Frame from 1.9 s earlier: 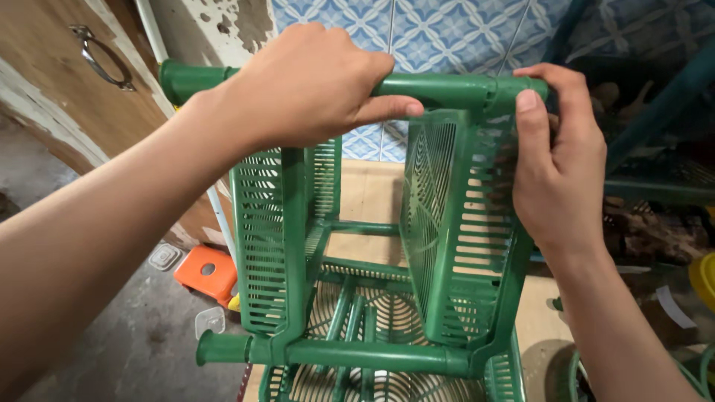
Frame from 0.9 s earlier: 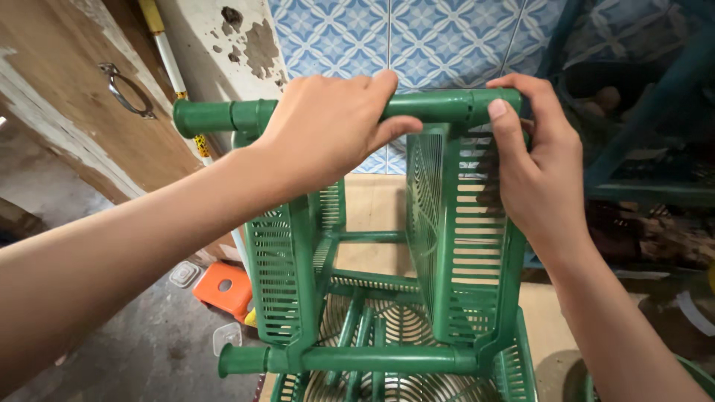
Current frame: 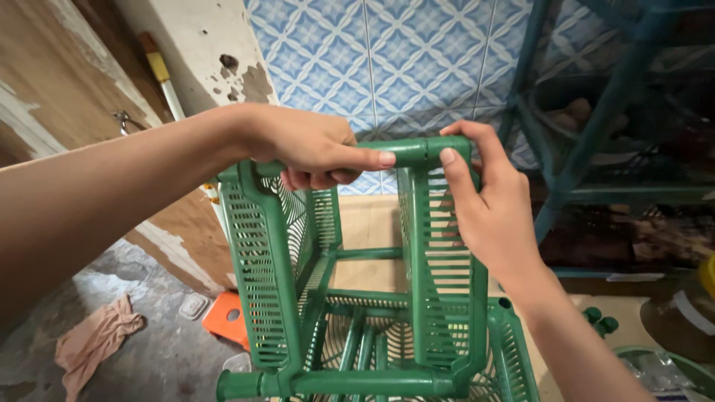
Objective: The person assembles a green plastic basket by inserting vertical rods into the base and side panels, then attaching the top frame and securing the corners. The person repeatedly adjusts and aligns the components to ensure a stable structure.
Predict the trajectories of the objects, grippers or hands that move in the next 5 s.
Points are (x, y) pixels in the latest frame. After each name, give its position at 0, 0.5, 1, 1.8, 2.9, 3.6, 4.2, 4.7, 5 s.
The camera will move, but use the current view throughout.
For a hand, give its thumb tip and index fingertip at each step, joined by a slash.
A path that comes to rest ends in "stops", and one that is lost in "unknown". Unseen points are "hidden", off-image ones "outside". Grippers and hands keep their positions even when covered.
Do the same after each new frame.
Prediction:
green plastic two-tier basket rack: (357, 262) (362, 262) (360, 257) (360, 248) (362, 254) (363, 251) (359, 242) (364, 248) (368, 247)
left hand: (391, 161)/(322, 166) (403, 180)/(356, 155) (403, 165)/(336, 186) (413, 175)/(371, 150) (420, 171)/(364, 183) (406, 178)/(342, 203) (398, 149)/(338, 189) (389, 179)/(353, 164) (408, 164)/(346, 190)
right hand: (449, 152)/(450, 135) (456, 158)/(457, 141) (452, 163)/(458, 143) (452, 157)/(455, 138) (449, 176)/(452, 155) (455, 186)/(463, 161) (453, 169)/(460, 149) (458, 162)/(464, 144) (456, 170)/(464, 150)

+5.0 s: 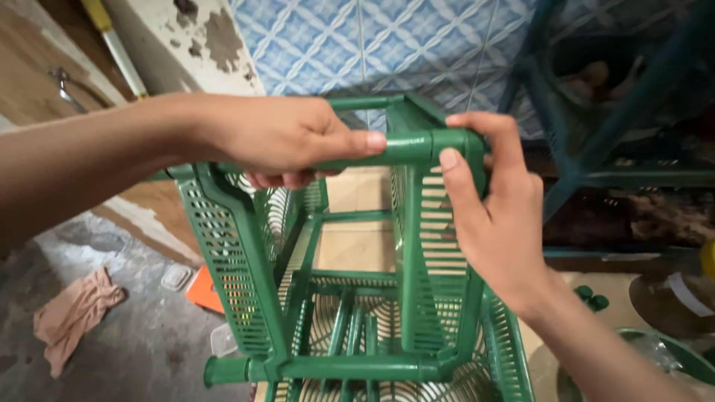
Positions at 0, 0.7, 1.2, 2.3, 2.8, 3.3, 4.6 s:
green plastic two-tier basket rack: (344, 243) (341, 242) (337, 249) (339, 247) (320, 250) (316, 244) (310, 251)
left hand: (390, 141)/(316, 175) (381, 140)/(324, 158) (381, 175)/(324, 147) (384, 132)/(318, 184) (204, 101)/(194, 115) (207, 120)/(187, 147) (188, 104)/(177, 144)
right hand: (449, 147)/(458, 122) (447, 143)/(454, 118) (447, 149)/(454, 125) (440, 163)/(448, 132) (444, 149)/(446, 123) (436, 136)/(450, 124) (283, 154)/(307, 140)

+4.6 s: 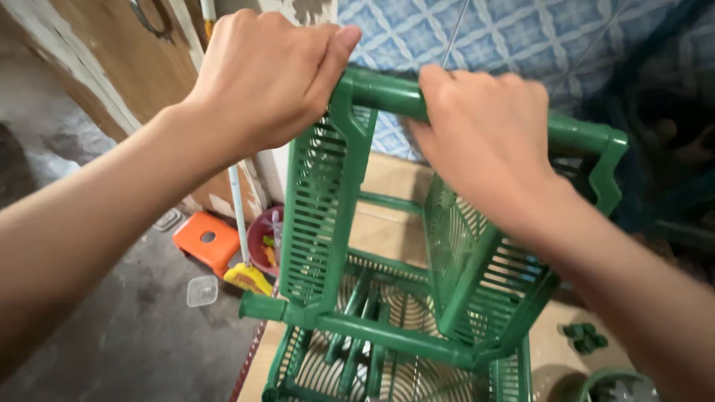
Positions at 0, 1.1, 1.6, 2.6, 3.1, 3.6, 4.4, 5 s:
green plastic two-tier basket rack: (411, 212) (416, 196) (398, 193) (423, 175) (411, 161) (420, 157) (421, 185) (420, 182)
left hand: (352, 36)/(310, 74) (339, 52)/(307, 92) (300, 56)/(277, 90) (351, 139)/(315, 74) (357, 152)/(321, 96) (356, 158)/(309, 93) (348, 166)/(319, 107) (357, 169)/(331, 112)
right hand: (410, 113)/(440, 105) (574, 155)/(538, 154) (595, 186)/(575, 190) (613, 163)/(604, 163) unknown

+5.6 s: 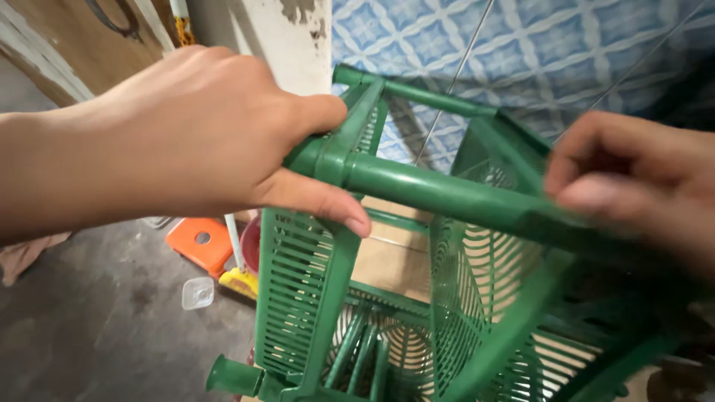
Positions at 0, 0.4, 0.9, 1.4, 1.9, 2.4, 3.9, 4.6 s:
green plastic two-tier basket rack: (419, 257) (409, 264) (396, 280) (392, 279) (407, 272) (410, 279) (383, 297) (398, 206)
left hand: (332, 224)/(296, 138) (344, 226)/(292, 145) (348, 239)/(276, 156) (330, 223)/(278, 147) (319, 206)/(279, 134) (331, 222)/(283, 152) unknown
right hand: (554, 207)/(554, 186) (431, 209)/(462, 190) (426, 231)/(456, 243) (393, 237)/(425, 208) outside/(691, 186) (650, 187)/(587, 171) outside (487, 331)/(511, 301)

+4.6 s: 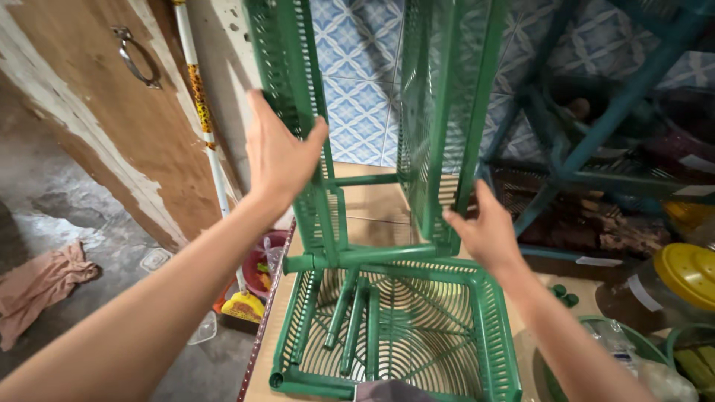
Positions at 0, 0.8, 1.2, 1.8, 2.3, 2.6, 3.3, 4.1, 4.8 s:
green plastic two-tier basket rack: (369, 117) (377, 143) (385, 149) (383, 141) (384, 130) (381, 123) (384, 130) (379, 130) (375, 127)
left hand: (319, 116)/(267, 89) (333, 149)/(294, 125) (341, 123)/(281, 84) (454, 20)/(414, 15) (453, 38)/(404, 33) (454, 36)/(401, 37) (452, 36)/(403, 32) (428, 50)/(387, 40) (435, 14)/(377, 38)
right hand: (447, 211)/(458, 187) (459, 164)/(482, 140) (496, 68)/(527, 17) (505, 28)/(500, 16) outside outside outside (488, 28)/(462, 61) (478, 17)/(456, 50)

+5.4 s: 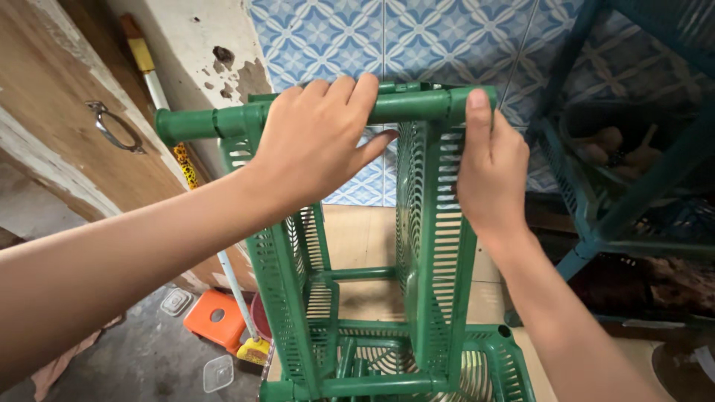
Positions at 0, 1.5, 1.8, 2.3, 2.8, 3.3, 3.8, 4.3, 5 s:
left hand: (388, 139)/(361, 94) (394, 143)/(354, 96) (403, 137)/(352, 114) (413, 113)/(338, 144) (415, 111)/(354, 134) (381, 146)/(332, 126) (399, 108)/(330, 142) (413, 140)/(366, 115) (443, 106)/(366, 138)
right hand: (480, 98)/(458, 129) (473, 105)/(451, 133) (475, 105)/(453, 130) (475, 105)/(455, 128) (476, 109)/(454, 134) (477, 111)/(456, 138) (483, 108)/(460, 132) (485, 114)/(460, 140) (490, 107)/(463, 127)

